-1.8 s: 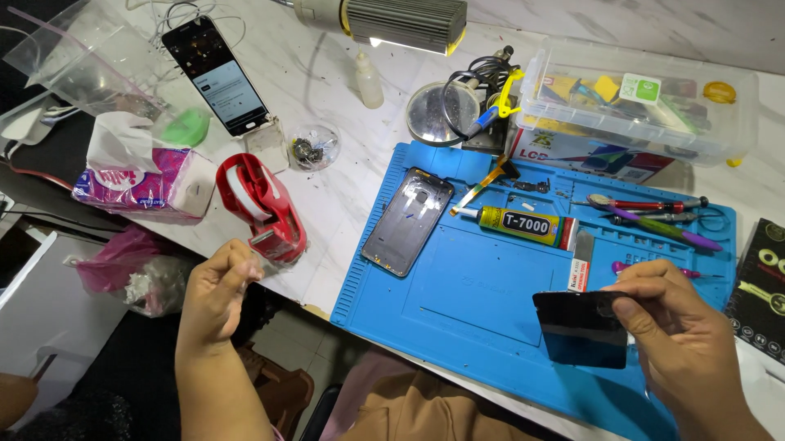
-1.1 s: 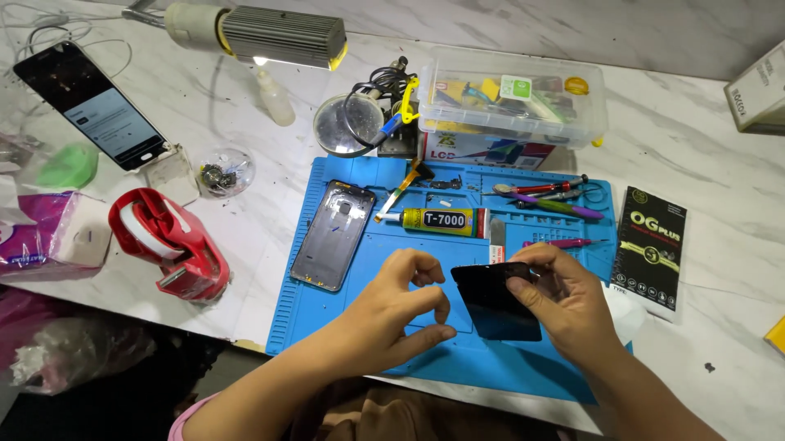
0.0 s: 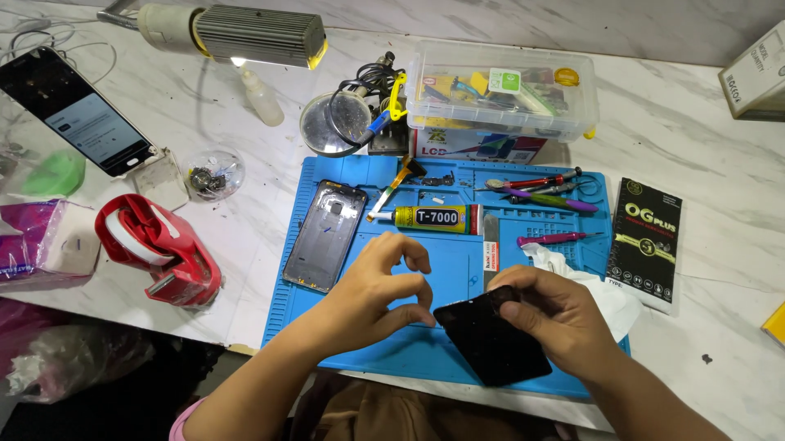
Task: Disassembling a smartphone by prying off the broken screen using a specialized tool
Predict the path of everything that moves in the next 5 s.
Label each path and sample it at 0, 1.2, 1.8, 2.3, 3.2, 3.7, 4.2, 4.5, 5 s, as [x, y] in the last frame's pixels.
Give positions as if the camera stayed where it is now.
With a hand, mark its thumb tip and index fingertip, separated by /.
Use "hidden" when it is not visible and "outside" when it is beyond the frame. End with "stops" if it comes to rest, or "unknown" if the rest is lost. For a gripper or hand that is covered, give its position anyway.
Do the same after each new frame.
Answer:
cracked black phone screen: [493, 336] [471, 295] [504, 260] [507, 317] [501, 322] [490, 252] [492, 250] [489, 249] [476, 266]
left hand: [439, 316]/[424, 307] [392, 276]/[390, 242] [375, 300]/[363, 255] [203, 286]/[143, 276] [111, 289]/[116, 294] [96, 314]/[97, 321] [115, 304]/[112, 316] [77, 331]/[86, 337] [384, 322]/[398, 319]
right hand: [504, 308]/[496, 297] [508, 273]/[488, 265] [500, 280]/[497, 263] [526, 305]/[498, 286] [505, 307]/[491, 290] [503, 273]/[493, 258] [505, 271]/[497, 256] [503, 269]/[494, 254] [492, 281]/[484, 270]

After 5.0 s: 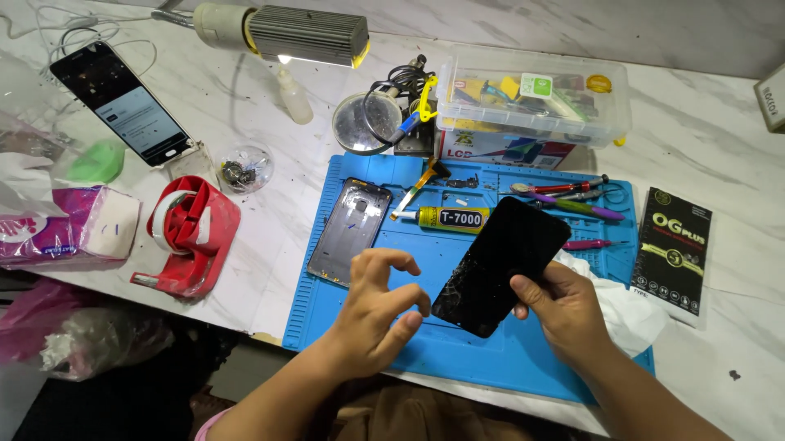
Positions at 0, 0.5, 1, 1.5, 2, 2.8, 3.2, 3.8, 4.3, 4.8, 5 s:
cracked black phone screen: [500, 266] [500, 275] [499, 299] [483, 310] [493, 294] [583, 288] [579, 293] [577, 291] [511, 288] [486, 303] [481, 304]
red tape dispenser: [190, 238] [190, 238] [190, 238] [190, 238] [190, 238] [191, 237] [194, 234] [203, 239] stops
left hand: [413, 313]/[424, 313] [454, 297]/[435, 299] [446, 332]/[439, 326] [450, 345]/[436, 346] [404, 300]/[401, 264] [161, 266]/[168, 270] [128, 272]/[137, 281] [169, 291]/[164, 298] [226, 299]/[245, 307] [431, 294]/[427, 298] [437, 293]/[430, 294]
right hand: [516, 282]/[508, 271] [511, 291]/[514, 302] [515, 313]/[520, 329] [503, 308]/[488, 297] [513, 302]/[502, 293] [558, 247]/[560, 283] [552, 244]/[561, 284] [550, 245]/[559, 281] [536, 260]/[513, 254] [514, 286]/[512, 305] [512, 295]/[515, 313]

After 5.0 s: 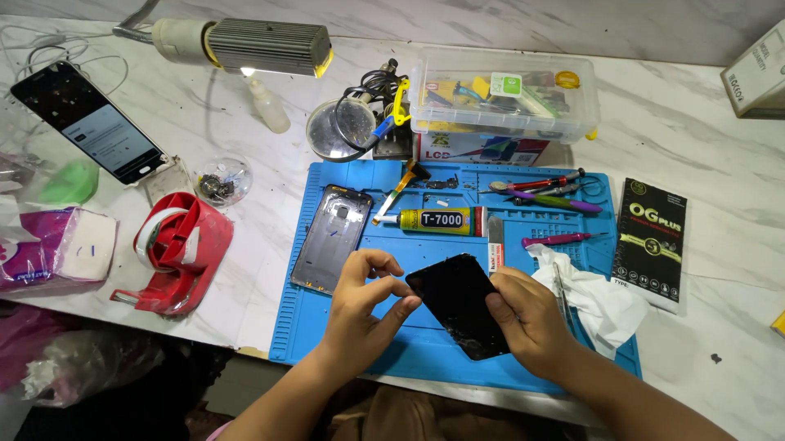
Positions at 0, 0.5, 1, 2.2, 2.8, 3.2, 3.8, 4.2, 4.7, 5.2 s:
cracked black phone screen: [462, 306] [459, 317] [464, 343] [493, 315] [499, 307] [495, 310] [459, 333] [461, 330] [460, 320] [455, 325]
left hand: [417, 298]/[410, 299] [416, 301]/[410, 298] [420, 327]/[414, 335] [140, 275]/[148, 286] [122, 306]/[136, 310] [131, 300]/[138, 302] [348, 331]/[350, 341] [385, 319]/[389, 321] [363, 299]/[396, 289] [392, 304]/[416, 284]
right hand: [492, 295]/[497, 312] [494, 317]/[486, 323] [475, 308]/[492, 332] [512, 287]/[492, 282] [514, 278]/[499, 268] [512, 283]/[494, 272] [482, 313]/[494, 332] [481, 311]/[494, 331] [483, 301]/[499, 322] [477, 311]/[491, 330]

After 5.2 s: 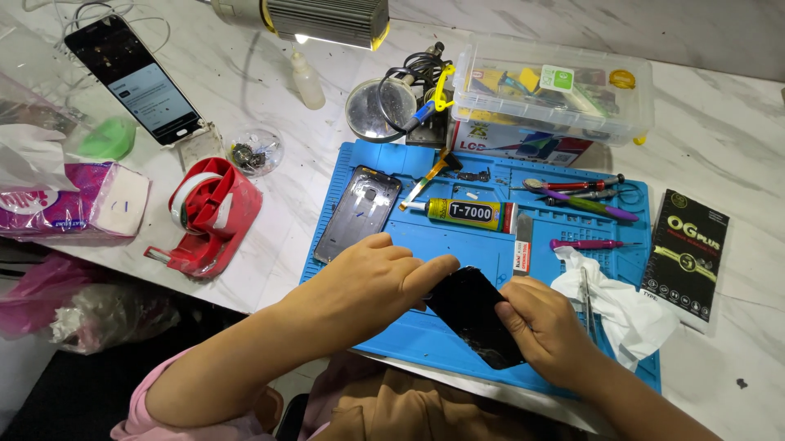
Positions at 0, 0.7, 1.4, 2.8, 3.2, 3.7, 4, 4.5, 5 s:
cracked black phone screen: [476, 316] [473, 342] [469, 369] [502, 299] [504, 292] [510, 286] [507, 286] [496, 294] [495, 299]
left hand: [417, 288]/[444, 270] [421, 330]/[417, 336] [443, 361]/[450, 339] [165, 239]/[159, 232] [156, 235]/[161, 243] [161, 275]/[169, 280] [164, 263]/[171, 265] [339, 284]/[338, 285] [464, 292]/[466, 247]
right hand: [501, 304]/[512, 325] [503, 326]/[501, 341] [492, 342]/[487, 354] [525, 287]/[524, 279] [530, 281]/[525, 267] [536, 276]/[533, 261] [532, 275]/[530, 264] [519, 271]/[522, 279] [512, 279]/[517, 291]

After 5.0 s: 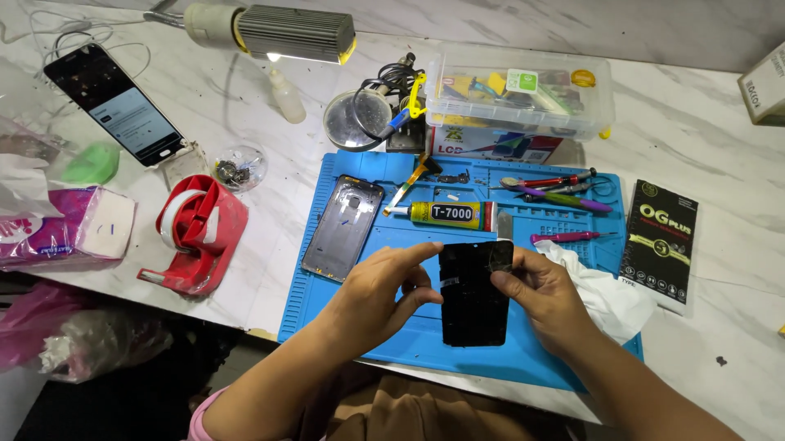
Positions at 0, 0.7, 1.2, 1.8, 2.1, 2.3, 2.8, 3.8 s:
cracked black phone screen: [476, 294] [474, 298] [472, 316] [469, 320] [468, 321] [467, 330] [466, 300] [444, 296]
left hand: [442, 287]/[440, 244] [443, 294]/[440, 264] [445, 307]/[438, 316] [435, 323]/[452, 258] [432, 326]/[440, 241] [433, 331]/[433, 241] [191, 274]/[162, 262] [254, 271]/[234, 274]
right hand: [490, 273]/[495, 284] [492, 274]/[496, 285] [490, 283]/[494, 292] [484, 295]/[485, 292] [480, 294]/[479, 290] [477, 299]/[474, 294] [477, 282]/[474, 257] [223, 250]/[243, 242]

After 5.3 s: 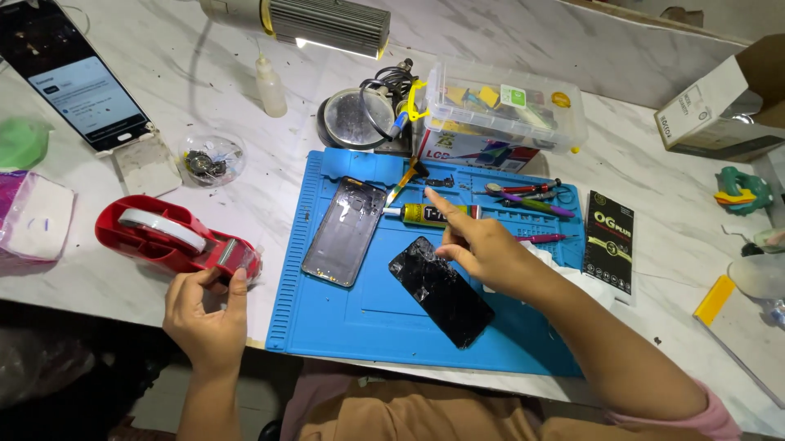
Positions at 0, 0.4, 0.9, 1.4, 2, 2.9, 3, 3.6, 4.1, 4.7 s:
red tape dispenser: [175, 240] [177, 239] [177, 239] [177, 241] [179, 237] [173, 234] [172, 233] [181, 230] [187, 236] [198, 225]
crumpled white tissue: [579, 279] [579, 279] [579, 279] [579, 279] [579, 279] [579, 279] [579, 279] [579, 279] [586, 262] [487, 246]
left hand: [238, 269]/[219, 277] [238, 270]/[219, 276] [238, 270]/[219, 277] [238, 271]/[218, 277] [240, 271]/[221, 276] [232, 271]/[205, 270] [226, 271]/[198, 268] [213, 308]/[149, 289] [284, 315]/[254, 296] [354, 287]/[334, 226]
right hand: [439, 250]/[425, 196] [420, 250]/[408, 205] [418, 253]/[424, 200] [458, 227]/[449, 206] [475, 264]/[439, 229] [474, 276]/[468, 275] [516, 299]/[494, 294] [597, 363]/[600, 339] [604, 291]/[609, 274] [560, 284]/[569, 242]

